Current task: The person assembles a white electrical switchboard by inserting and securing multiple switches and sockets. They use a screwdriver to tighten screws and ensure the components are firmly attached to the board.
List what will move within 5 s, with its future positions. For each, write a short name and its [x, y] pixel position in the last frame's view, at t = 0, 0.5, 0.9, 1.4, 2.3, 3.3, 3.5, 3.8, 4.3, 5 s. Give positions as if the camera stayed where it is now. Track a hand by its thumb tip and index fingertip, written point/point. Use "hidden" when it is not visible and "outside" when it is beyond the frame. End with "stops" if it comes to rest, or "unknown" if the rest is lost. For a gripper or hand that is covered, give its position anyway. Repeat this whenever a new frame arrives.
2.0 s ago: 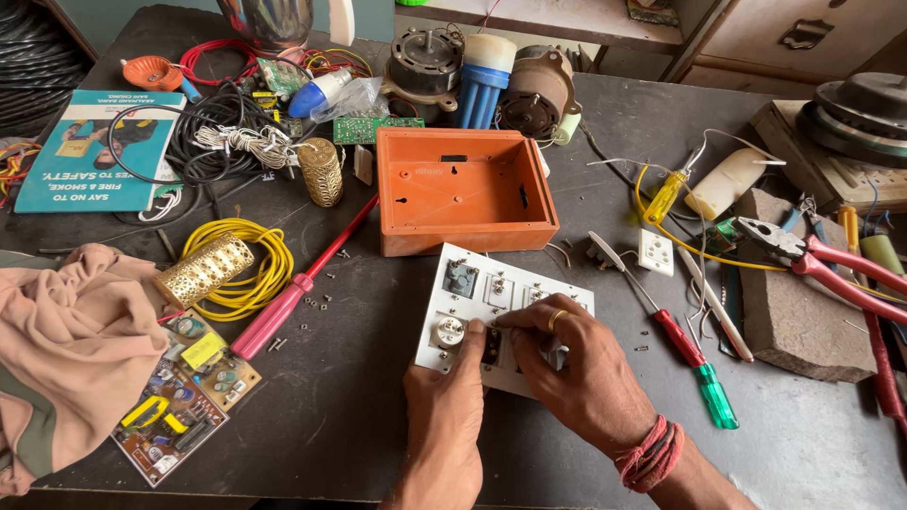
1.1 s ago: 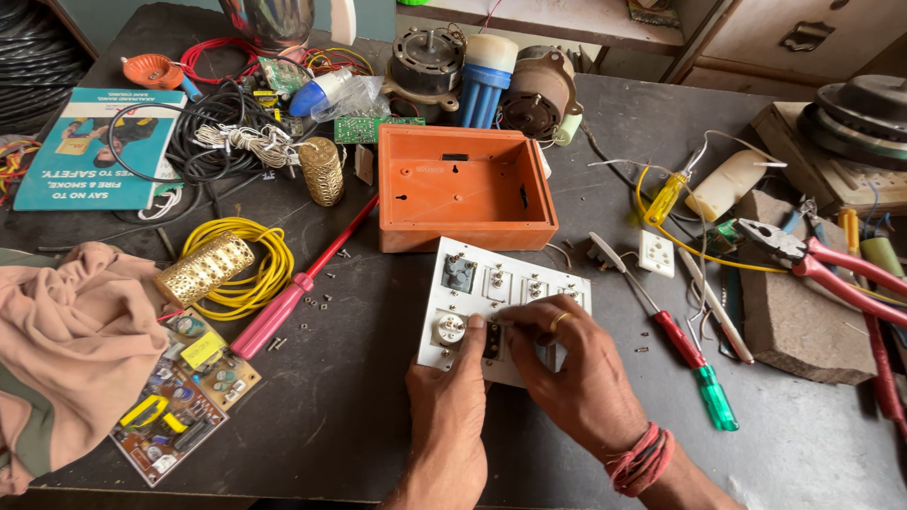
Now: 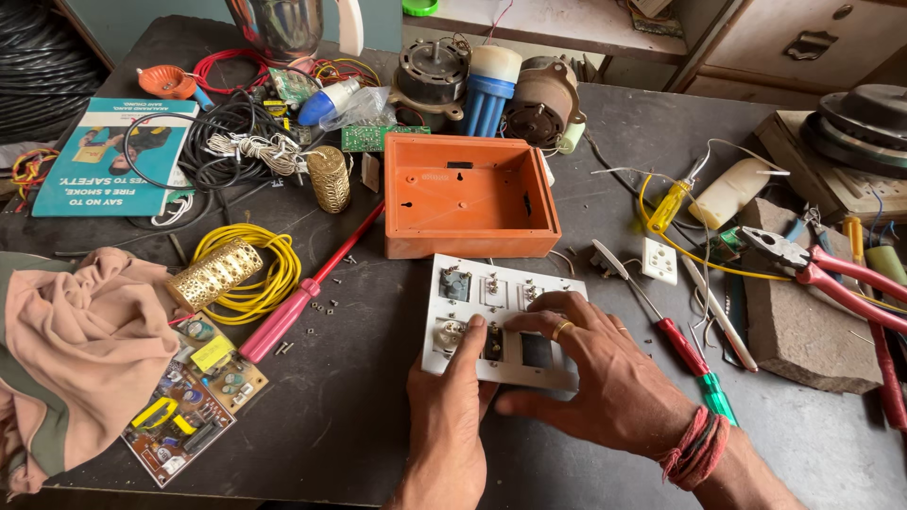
white switchboard panel: [505, 323] [513, 299] [550, 366] [512, 364] [510, 362] [499, 347] [500, 348] [499, 347] [496, 266] [445, 318]
white five-pin socket: [659, 261] [659, 261] [659, 261] [657, 262] [653, 263] [564, 304] [567, 305] [557, 304] [560, 281] [510, 347]
left hand: [475, 318]/[480, 320] [465, 296]/[456, 315] [489, 302]/[437, 295] [453, 309]/[433, 309] [425, 298]/[428, 304] [410, 303]/[410, 297] [413, 303]/[411, 294] [412, 304]/[412, 296] [444, 281]/[378, 291] [486, 347]/[492, 345]
right hand: [506, 408]/[511, 319] [571, 344]/[558, 306] [590, 279]/[581, 309] [662, 243]/[634, 242] [659, 264]/[665, 255] [567, 346]/[561, 272] [564, 341]/[553, 280] [569, 318]/[574, 244] [570, 303]/[583, 276] [551, 365]/[533, 343]

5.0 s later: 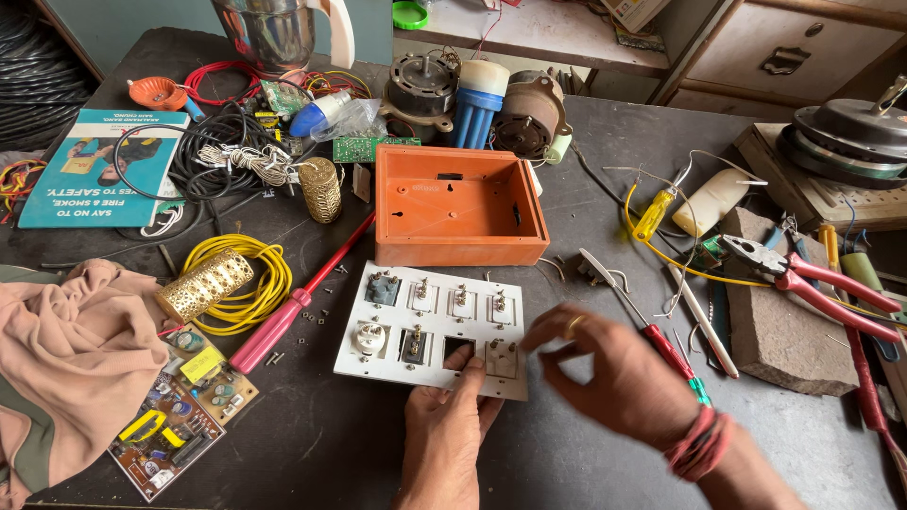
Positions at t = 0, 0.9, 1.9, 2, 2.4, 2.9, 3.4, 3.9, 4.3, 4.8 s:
white switchboard panel: [437, 329] [436, 328] [436, 327] [436, 329] [435, 327] [434, 327] [440, 330] [458, 334] [460, 336] [466, 332]
white five-pin socket: [500, 357] [500, 357] [500, 357] [500, 357] [499, 356] [499, 356] [504, 357] [521, 367] [524, 369] [531, 358]
small metal screw: [626, 359] [626, 359] [626, 359] [626, 359] [566, 363] [564, 354] hidden hidden hidden hidden
left hand: [478, 357]/[484, 355] [479, 357]/[486, 351] [479, 357]/[484, 351] [479, 357]/[486, 353] [477, 358]/[486, 354] [476, 356]/[479, 352] [481, 358]/[490, 356] [496, 366]/[496, 360] [499, 366]/[503, 363] [504, 355]/[508, 353]
right hand: [540, 375]/[523, 352] [609, 347]/[614, 337] [596, 358]/[588, 342] [590, 363]/[585, 345] [570, 367]/[566, 351] [574, 363]/[564, 362] [592, 350]/[595, 336] [607, 347]/[612, 337] [601, 341]/[599, 325] [560, 335]/[556, 323]

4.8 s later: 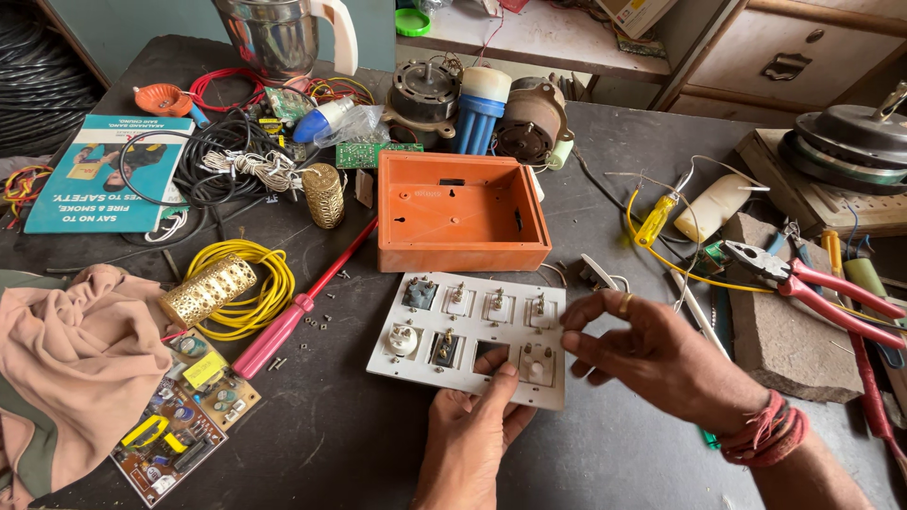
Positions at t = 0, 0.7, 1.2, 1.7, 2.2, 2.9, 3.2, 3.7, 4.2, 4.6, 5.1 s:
white switchboard panel: [472, 337] [497, 309] [507, 341] [464, 440] [460, 451] [464, 447] [465, 448] [459, 438] [457, 439] [459, 436] [458, 427]
white five-pin socket: [537, 364] [563, 324] [567, 329] [511, 362] [518, 389] [526, 386] [529, 388] [521, 382] [519, 384] [523, 378] [520, 367]
left hand: [509, 361]/[513, 359] [569, 382]/[515, 429] [543, 359]/[532, 328] [502, 357]/[474, 341] [496, 395]/[480, 377] [512, 400]/[502, 374] [521, 397]/[502, 378] [502, 384]/[489, 356] [502, 391]/[492, 363] [503, 387]/[493, 353] [502, 372]/[488, 345]
right hand: [566, 342]/[562, 330] [597, 302]/[584, 291] [607, 305]/[581, 303] [580, 313]/[559, 295] [529, 372]/[512, 354] [528, 388]/[520, 352] [539, 387]/[525, 354] [530, 378]/[518, 360] [533, 377]/[521, 361] [532, 371]/[527, 357] [551, 358]/[539, 343]

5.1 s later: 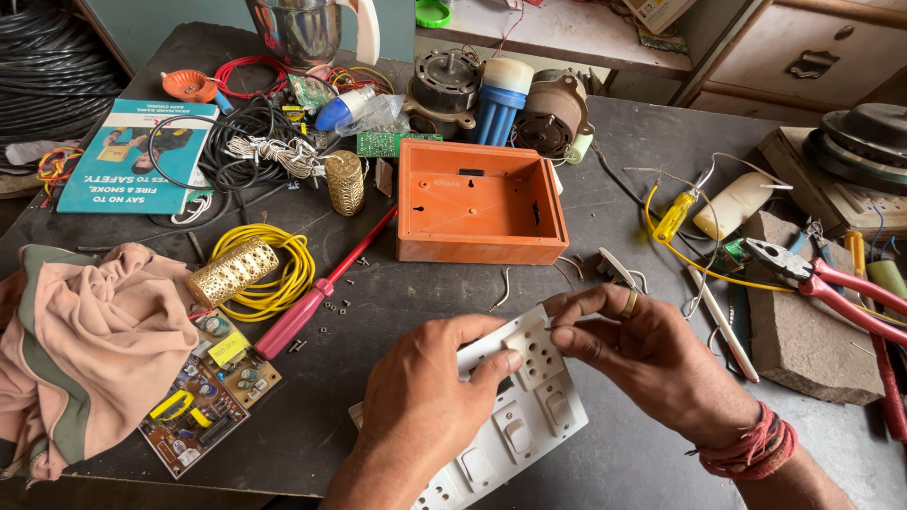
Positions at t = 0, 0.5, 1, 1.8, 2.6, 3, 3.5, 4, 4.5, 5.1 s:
white switchboard panel: [473, 411] [477, 410] [476, 413] [484, 334] [475, 317] stops
left hand: [518, 358]/[503, 332] [518, 355]/[501, 348] [520, 363]/[508, 340] [535, 339]/[538, 296] [518, 348]/[542, 369] [520, 367]/[541, 385] [518, 369]/[541, 394] [504, 364]/[514, 360] [503, 362]/[520, 368] [519, 369]/[544, 385]
right hand: [566, 345]/[555, 331] [550, 351]/[544, 335] [540, 357]/[537, 331] [588, 342]/[583, 307] [564, 394]/[559, 372] [564, 389]/[558, 369] [527, 371]/[509, 347] [343, 334]/[331, 330] [313, 319]/[321, 317] [569, 379]/[562, 383]

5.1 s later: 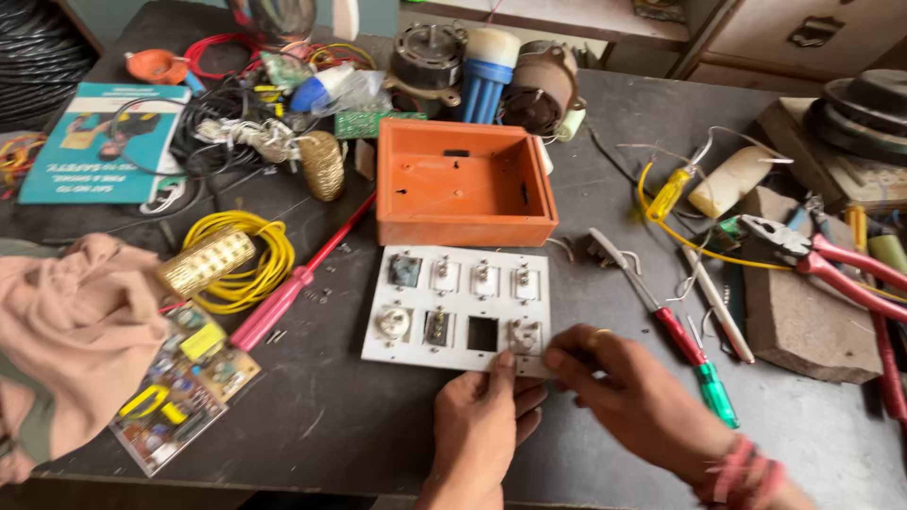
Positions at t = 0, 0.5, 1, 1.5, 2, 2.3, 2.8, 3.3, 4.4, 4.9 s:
left hand: [506, 358]/[532, 373] [506, 357]/[530, 369] [507, 355]/[532, 381] [505, 359]/[533, 384] [506, 359]/[532, 392] [504, 358]/[532, 388] [504, 357]/[529, 389] [504, 356]/[529, 389] [504, 356]/[529, 386] [505, 354]/[531, 379]
right hand: [557, 368]/[550, 372] [538, 364]/[534, 354] [531, 353]/[531, 366] [525, 358]/[533, 363] [525, 357]/[534, 364] [526, 360]/[536, 358] [534, 395]/[527, 364] [533, 396]/[523, 362] [533, 394]/[522, 362] [530, 389]/[523, 358]

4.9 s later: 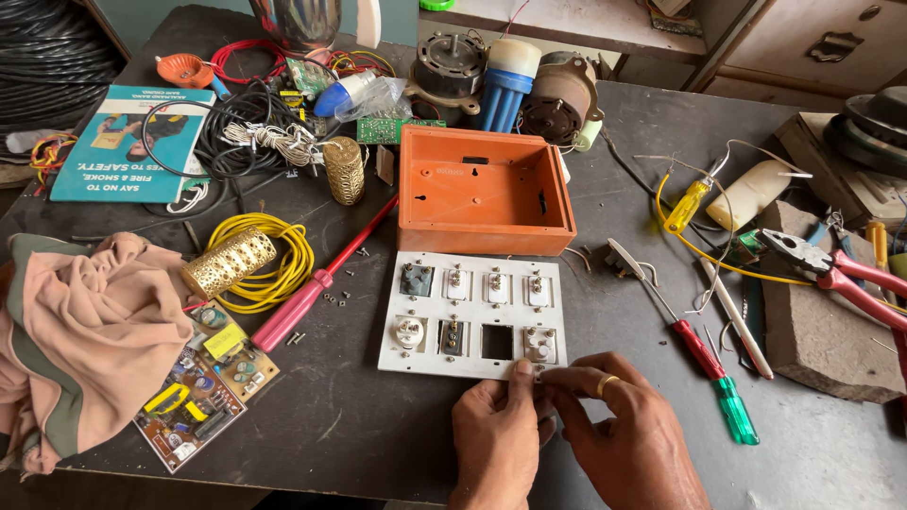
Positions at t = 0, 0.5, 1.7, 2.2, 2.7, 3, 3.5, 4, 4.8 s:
white switchboard panel: [475, 315] [474, 311] [481, 315] [487, 311] [493, 317] stops
white five-pin socket: [539, 344] [539, 339] [542, 343] [555, 335] [560, 344] stops
left hand: [525, 359]/[550, 384] [523, 361]/[544, 385] [539, 373]/[529, 345] [534, 354]/[558, 368] [544, 364]/[550, 358] [544, 356]/[546, 365] [543, 355]/[553, 366] [541, 357]/[552, 368] [550, 359]/[555, 371]
right hand: [550, 394]/[544, 363] [555, 386]/[552, 360] [328, 322]/[333, 308] [600, 335]/[573, 336] [580, 341]/[556, 336] [584, 340]/[559, 335] [581, 341]/[559, 337] [595, 318]/[565, 332] [590, 325]/[563, 325]

